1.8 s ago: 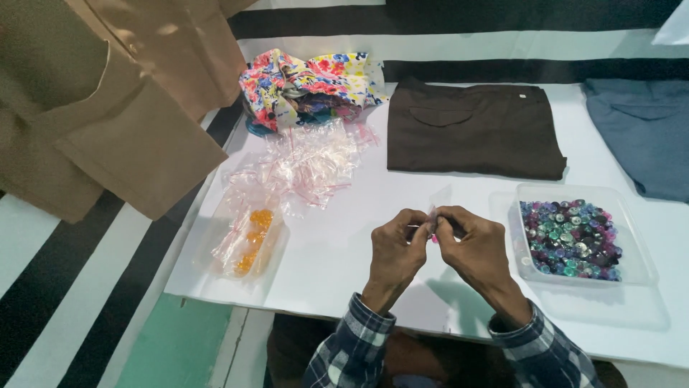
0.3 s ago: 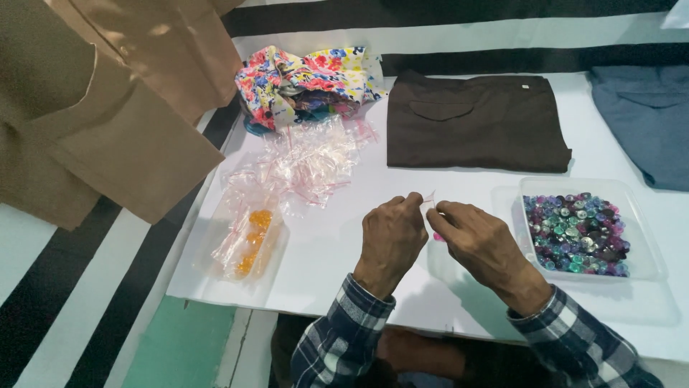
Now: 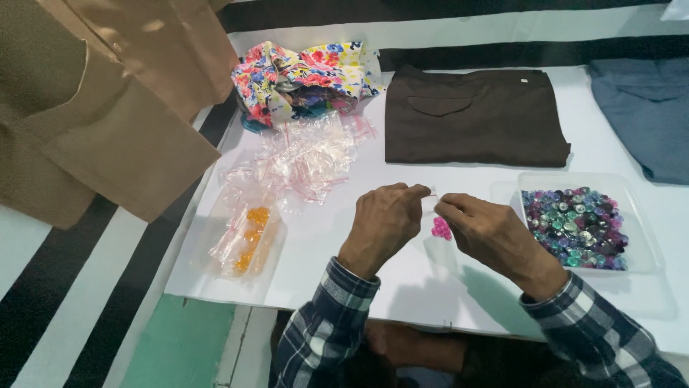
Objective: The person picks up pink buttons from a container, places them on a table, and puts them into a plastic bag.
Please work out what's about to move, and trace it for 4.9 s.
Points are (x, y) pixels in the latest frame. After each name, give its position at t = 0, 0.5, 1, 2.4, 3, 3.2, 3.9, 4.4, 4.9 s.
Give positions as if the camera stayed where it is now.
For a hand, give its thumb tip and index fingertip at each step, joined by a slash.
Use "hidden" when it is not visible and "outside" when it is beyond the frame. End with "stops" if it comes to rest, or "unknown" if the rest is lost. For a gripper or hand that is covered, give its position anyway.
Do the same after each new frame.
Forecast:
small clear zip bag: (428, 207) (416, 202) (411, 206) (435, 210) (433, 212) (432, 211) (427, 213) (427, 208) (411, 201)
left hand: (412, 199)/(426, 191) (406, 187)/(411, 186) (403, 196)/(408, 190) (425, 190)/(426, 189) (425, 189)/(437, 189) (424, 187)/(435, 184) (423, 191)/(435, 192) (419, 187)/(429, 185) (400, 189)/(406, 184)
right hand: (450, 213)/(436, 210) (447, 211)/(442, 190) (445, 232)/(442, 223) (438, 201)/(429, 186) (438, 196)/(434, 187) (435, 199)/(428, 191) (437, 205)/(431, 202) (434, 203)/(430, 203) (432, 232)/(437, 218)

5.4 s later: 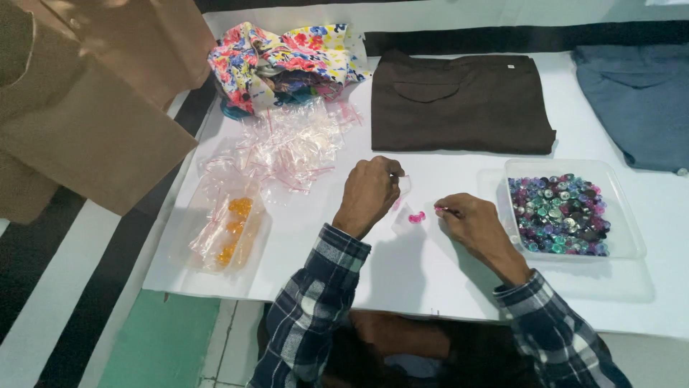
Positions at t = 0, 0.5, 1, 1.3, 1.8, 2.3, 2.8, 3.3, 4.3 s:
small clear zip bag: (401, 194) (408, 200) (412, 203) (409, 202) (384, 195) (403, 202) (414, 208) (407, 209) (419, 210)
bunch of pink buttons: (417, 218) (417, 218) (417, 218) (417, 218) (384, 205) (401, 214) (412, 220) (403, 221) (418, 220)
left hand: (391, 183)/(399, 176) (399, 181)/(410, 180) (399, 180)/(411, 187) (398, 179)/(409, 183) (369, 176)/(381, 174) (388, 181)/(402, 182) (399, 184)/(414, 182) (403, 185)/(418, 185) (413, 198)/(417, 192)
right hand: (443, 212)/(439, 203) (413, 190)/(409, 175) (416, 185)/(414, 178) (418, 195)/(412, 197) (406, 226)/(404, 220) (420, 188)/(420, 176) (405, 195)/(407, 186) (410, 213)/(408, 191) (420, 195)/(416, 196)

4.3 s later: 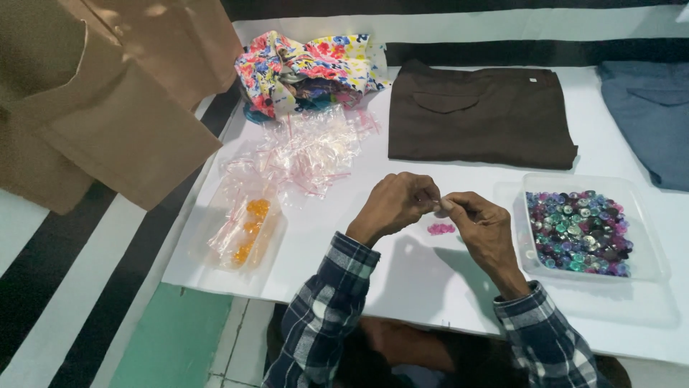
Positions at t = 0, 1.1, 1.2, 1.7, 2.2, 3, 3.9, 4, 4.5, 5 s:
small clear zip bag: (439, 219) (282, 231) (264, 228) (219, 227) (235, 228) (244, 232) (247, 234) stops
bunch of pink buttons: (440, 228) (296, 238) (276, 234) (227, 232) (239, 232) (247, 236) (248, 238) stops
left hand: (433, 206)/(438, 200) (271, 212)/(272, 206) (250, 212)/(251, 206) (200, 218)/(201, 215) (227, 218)/(216, 204) (243, 224)/(230, 225) (239, 220)/(230, 224) (238, 222)/(226, 228) stops
right hand: (441, 203)/(437, 204) (305, 233)/(305, 215) (284, 228)/(287, 210) (235, 218)/(239, 205) (239, 220)/(247, 216) (245, 225)/(264, 230) (247, 226)/(254, 222) (243, 231)/(265, 227) (243, 227)/(260, 224) (253, 239)/(258, 215)

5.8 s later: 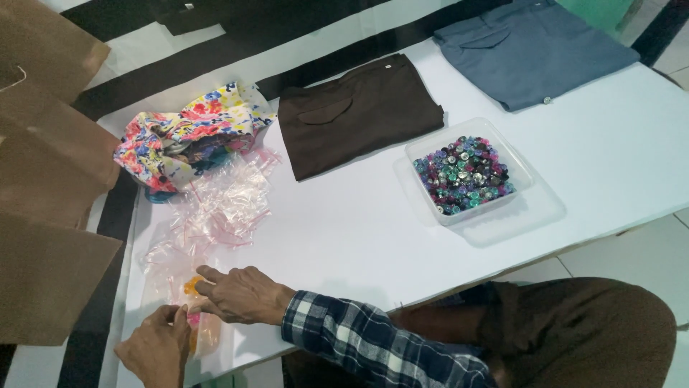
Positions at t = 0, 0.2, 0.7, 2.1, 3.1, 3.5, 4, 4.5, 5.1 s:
left hand: (184, 308)/(177, 319) (184, 307)/(178, 315) (181, 308)/(176, 317) (411, 196)/(378, 170) (402, 199)/(388, 163) (434, 184)/(410, 158) (443, 201)/(450, 198) (447, 197)/(455, 191) (437, 183)/(445, 152)
right hand: (193, 313)/(205, 290) (197, 314)/(205, 288) (201, 310)/(199, 287) (450, 160)/(447, 142) (460, 198)/(464, 188) (495, 194)/(478, 175) (506, 186)/(489, 185) (494, 200)/(477, 203) (469, 173)/(457, 172)

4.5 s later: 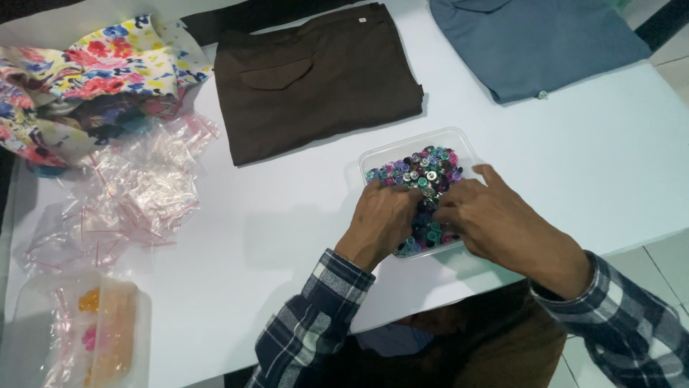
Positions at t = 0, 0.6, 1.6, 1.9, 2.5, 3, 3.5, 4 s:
left hand: (409, 211)/(419, 204) (399, 198)/(412, 161) (414, 199)/(420, 193) (413, 202)/(420, 197) (407, 195)/(418, 189) (411, 187)/(418, 176) (411, 190)/(418, 173) (430, 184)/(441, 177)
right hand: (460, 226)/(441, 225) (437, 191)/(424, 183) (439, 174)/(431, 169) (483, 202)/(471, 200) (462, 185)/(457, 178) (463, 174)/(454, 170) (451, 186)/(451, 184) (458, 171)/(445, 164)

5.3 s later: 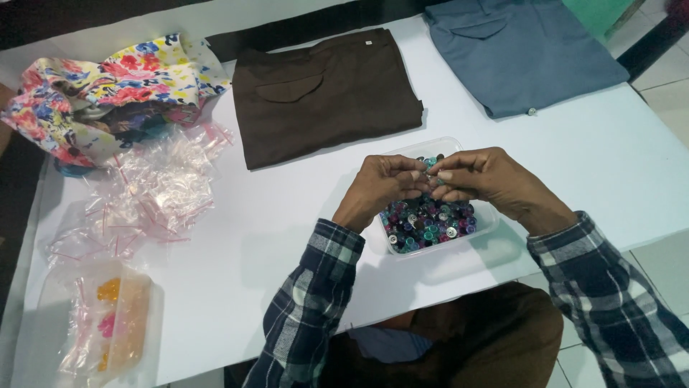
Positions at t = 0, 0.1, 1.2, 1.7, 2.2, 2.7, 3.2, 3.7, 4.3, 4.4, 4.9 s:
magenta button: hidden hidden (427, 189) (455, 176) (461, 174) (476, 164) (478, 170) (479, 162) (341, 226) (313, 223) (306, 215)
left hand: (420, 179)/(428, 168) (422, 183)/(428, 172) (415, 191)/(420, 172) (446, 174)/(455, 157) (455, 184)/(463, 163) (448, 186)/(452, 183) (462, 175)/(465, 168) (469, 167)/(476, 152) (345, 231)/(338, 222) (317, 226)/(316, 218) (306, 222)/(298, 205)
right hand: (439, 179)/(429, 172) (440, 179)/(430, 169) (432, 193)/(423, 180) (465, 183)/(459, 169) (467, 181)/(465, 163) (482, 169)/(477, 156) (487, 170)/(483, 154) (482, 169)/(484, 151) (351, 235)/(345, 221) (323, 227)/(318, 221) (314, 218)/(306, 207)

